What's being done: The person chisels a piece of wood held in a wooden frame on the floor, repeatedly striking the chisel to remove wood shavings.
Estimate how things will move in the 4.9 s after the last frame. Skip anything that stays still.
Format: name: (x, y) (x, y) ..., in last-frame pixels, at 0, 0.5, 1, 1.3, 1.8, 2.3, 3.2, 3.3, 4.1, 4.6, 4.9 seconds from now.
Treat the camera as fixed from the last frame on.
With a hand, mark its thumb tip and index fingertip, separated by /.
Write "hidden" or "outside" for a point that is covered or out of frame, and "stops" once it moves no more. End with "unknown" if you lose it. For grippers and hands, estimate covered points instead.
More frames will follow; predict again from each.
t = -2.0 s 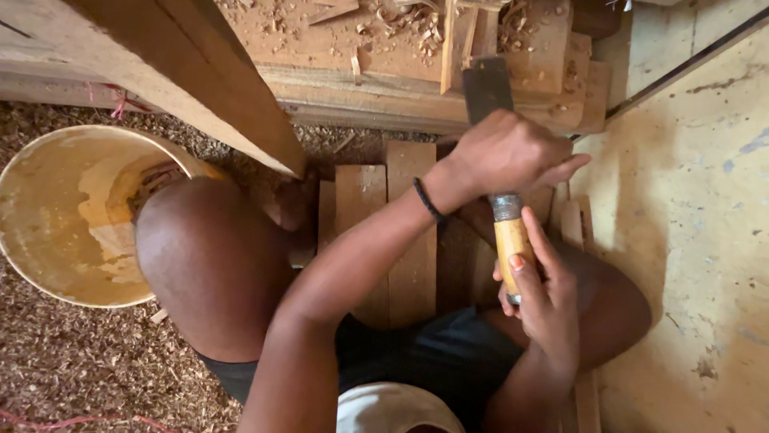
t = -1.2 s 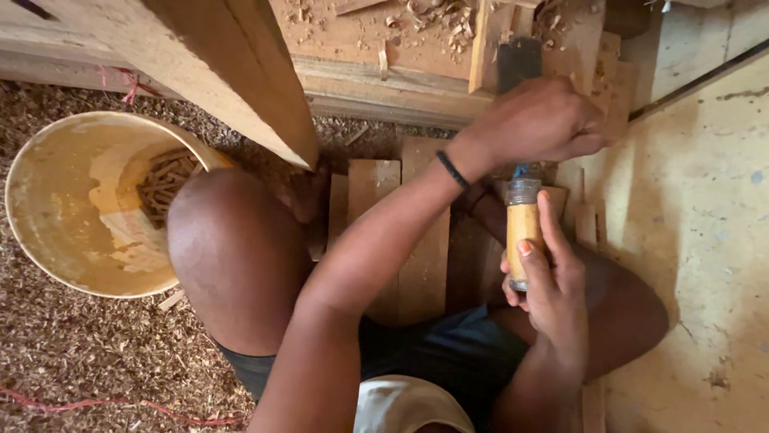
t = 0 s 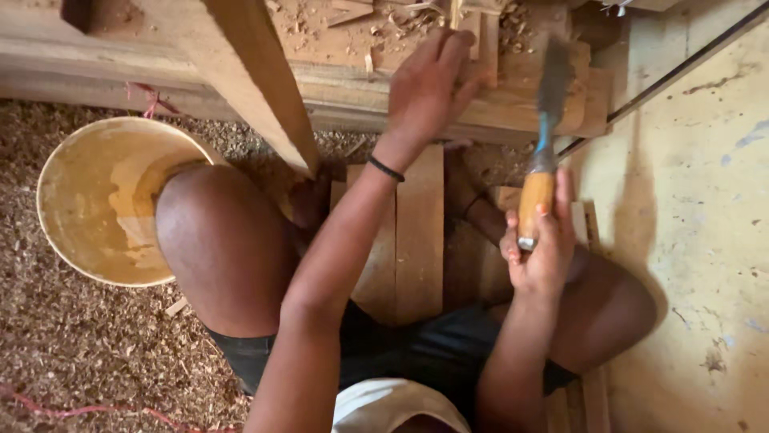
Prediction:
wide chisel with wooden handle: (544, 142) (524, 156) (535, 182) (515, 183) (511, 177) (502, 165) (493, 132) (499, 131) (523, 148) stops
small wooden peg: (457, 19) (473, 35) (475, 36) (475, 36) (475, 36) (475, 36) hidden hidden hidden outside hidden
left hand: (480, 77)/(467, 35) (475, 74)/(460, 42) (575, 165)/(582, 107) (587, 182)/(545, 173) (582, 172)/(541, 165) (575, 151)/(527, 151) (555, 115)/(538, 109) (560, 111)/(545, 101) (467, 52)/(451, 43) outside outside
right hand: (545, 208)/(563, 172) (509, 216)/(533, 188) (546, 245)/(555, 213) (542, 247)/(540, 218) (538, 242)/(534, 213) (508, 236)/(519, 198) (494, 194)/(507, 160) (515, 193)/(516, 167) (493, 207)/(520, 186) (488, 200)/(496, 199) (491, 198)/(495, 200)

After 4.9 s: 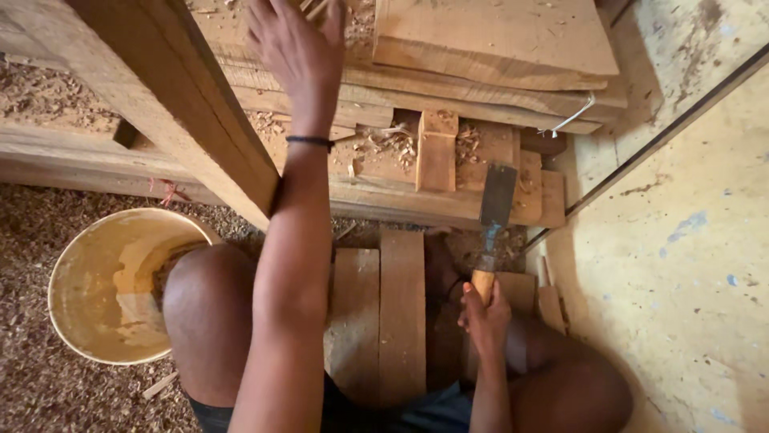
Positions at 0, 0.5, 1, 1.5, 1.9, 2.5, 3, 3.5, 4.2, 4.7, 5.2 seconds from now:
wide chisel with wooden handle: (490, 238) (497, 244) (711, 357) (586, 227) (600, 275) (561, 274) (538, 267) (539, 270) (515, 267) (500, 256) (501, 261)
small wooden peg: (344, 135) (344, 135) (344, 135) (344, 135) (344, 135) (344, 135) (392, 148) (440, 161) (431, 153) stops
left hand: outside (396, 148)/(383, 137) (336, 28)/(324, 31) (302, 91)/(289, 94) (308, 118)/(294, 104) (330, 133)/(327, 125) (334, 129)/(329, 122) (427, 161)/(433, 152) (422, 161)/(408, 122) (425, 169)/(413, 139) (432, 175)/(418, 131)
right hand: (468, 284)/(473, 285) (475, 291)/(477, 288) (638, 361)/(645, 347) (525, 286)/(539, 270) (537, 321)/(548, 312) (522, 319)/(526, 307) (514, 312)/(516, 314) (518, 315)/(517, 312) (506, 313)/(503, 308) (508, 309)/(509, 283) (504, 316)/(516, 287)

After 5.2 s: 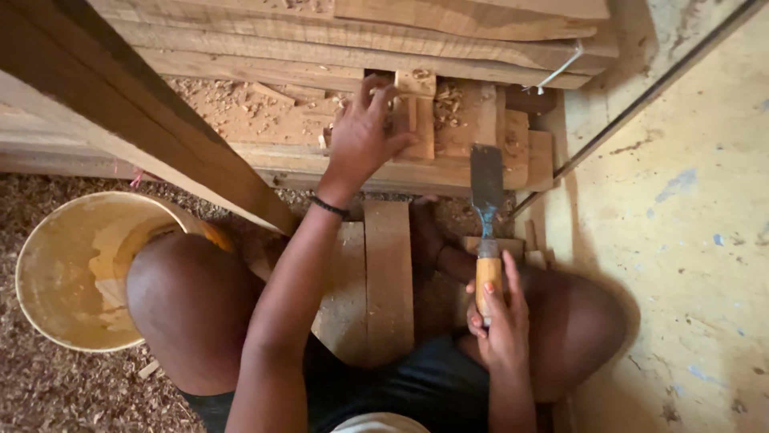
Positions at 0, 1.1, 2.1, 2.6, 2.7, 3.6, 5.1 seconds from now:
wide chisel with wooden handle: (488, 229) (462, 232) (456, 229) (448, 229) (446, 228) (436, 194) (509, 235)
left hand: (412, 141)/(395, 93) (513, 230)/(478, 223) (509, 220)/(477, 220) (503, 214)/(473, 213) (502, 214)/(472, 213) (492, 184)/(466, 174) (425, 137)/(414, 115)
right hand: (491, 285)/(504, 254) (496, 288)/(488, 256) (492, 284)/(483, 251) (463, 292)/(469, 255) (460, 291)/(466, 253) (443, 247)/(453, 212) (513, 289)/(522, 260)

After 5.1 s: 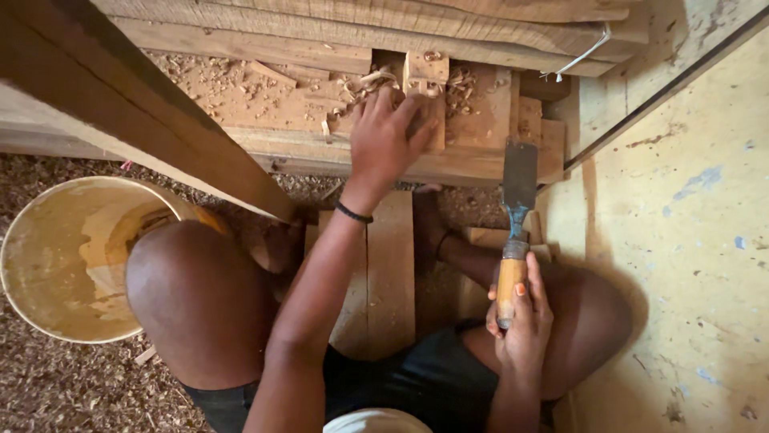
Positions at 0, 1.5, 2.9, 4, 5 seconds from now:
wide chisel with wooden handle: (517, 229) (486, 228) (443, 204) (498, 232) (502, 232)
left hand: (434, 123)/(423, 99) (475, 149)/(455, 88) (505, 184)/(494, 179) (427, 121)/(416, 92) (525, 216)/(525, 166)
right hand: (519, 284)/(528, 254) (497, 294)/(507, 257) (451, 264)/(458, 226) (500, 289)/(510, 258) (512, 298)/(517, 261)

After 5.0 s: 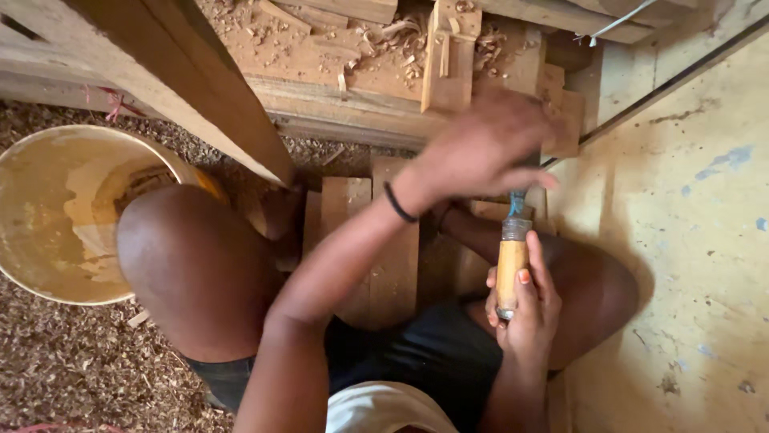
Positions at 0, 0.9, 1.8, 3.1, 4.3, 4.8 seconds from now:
wide chisel with wooden handle: (518, 204) (483, 190) (521, 206) (509, 223) stops
small wooden peg: (445, 55) (445, 55) (389, 31) (411, 66) (437, 57) (453, 55)
thin wooden stick: hidden hidden hidden (373, 17) (331, 44) (331, 44)
left hand: (552, 188)/(555, 135) (555, 189)/(513, 176) (385, 50)/(389, 46) (373, 24)/(376, 4) (448, 54)/(420, 62) (452, 53)/(421, 63)
right hand: (525, 272)/(530, 235) (510, 259)/(505, 222) (537, 272)/(536, 238) (518, 281)/(518, 253) (506, 282)/(511, 255) (512, 282)/(518, 252)

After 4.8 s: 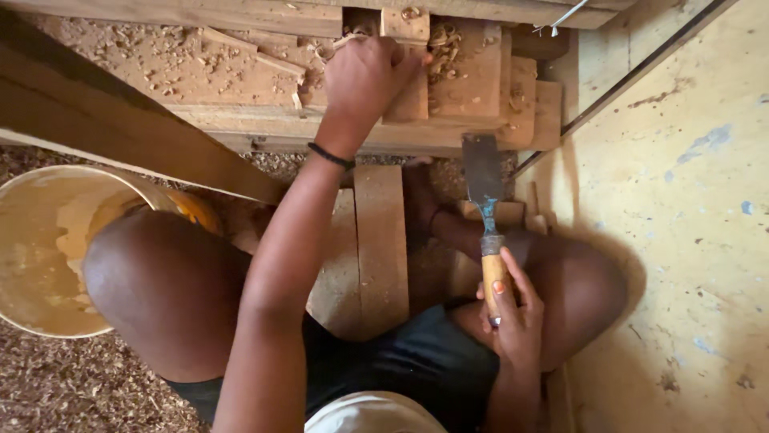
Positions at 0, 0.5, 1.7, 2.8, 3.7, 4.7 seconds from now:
wide chisel with wooden handle: (489, 224) (476, 202) (454, 199) (444, 181) (516, 176) (504, 217)
left hand: (414, 56)/(386, 69) (499, 171)/(490, 120) (518, 194)/(480, 186) (522, 160)/(470, 153) (410, 90)/(396, 55) (411, 87)/(394, 66)
right hand: (497, 283)/(503, 251) (493, 274)/(497, 237) (483, 268)/(481, 232) (457, 242)/(459, 206) (528, 240)/(529, 201) (512, 285)/(514, 252)

